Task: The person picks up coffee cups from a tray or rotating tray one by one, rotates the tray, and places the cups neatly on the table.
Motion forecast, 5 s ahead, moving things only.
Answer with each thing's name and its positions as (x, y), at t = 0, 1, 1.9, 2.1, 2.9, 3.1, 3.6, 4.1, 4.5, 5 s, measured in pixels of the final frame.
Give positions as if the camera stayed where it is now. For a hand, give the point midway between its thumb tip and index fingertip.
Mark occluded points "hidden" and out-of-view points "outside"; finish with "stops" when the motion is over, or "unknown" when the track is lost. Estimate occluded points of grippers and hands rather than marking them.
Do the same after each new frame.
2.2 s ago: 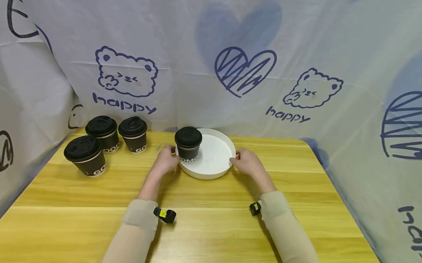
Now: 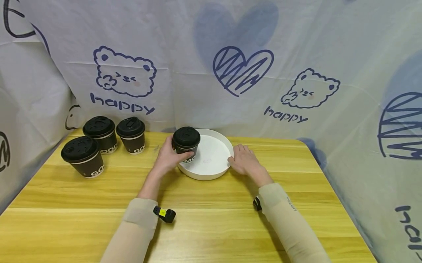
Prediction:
black lidded paper coffee cup: (187, 145) (187, 142) (175, 140) (170, 141) (150, 149) (141, 151) (129, 156) (120, 157) (117, 158) (116, 158)
left hand: (185, 144) (186, 142) (174, 139) (170, 140) (150, 148) (142, 149) (129, 153) (121, 155) (118, 156) (117, 157)

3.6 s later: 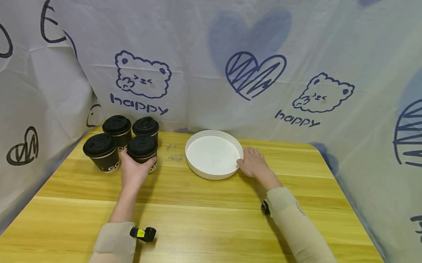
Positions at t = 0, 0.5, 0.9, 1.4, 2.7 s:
black lidded paper coffee cup: (143, 153) (135, 154) (133, 155) stops
left hand: (143, 151) (136, 153) (134, 153) (132, 154) (127, 142)

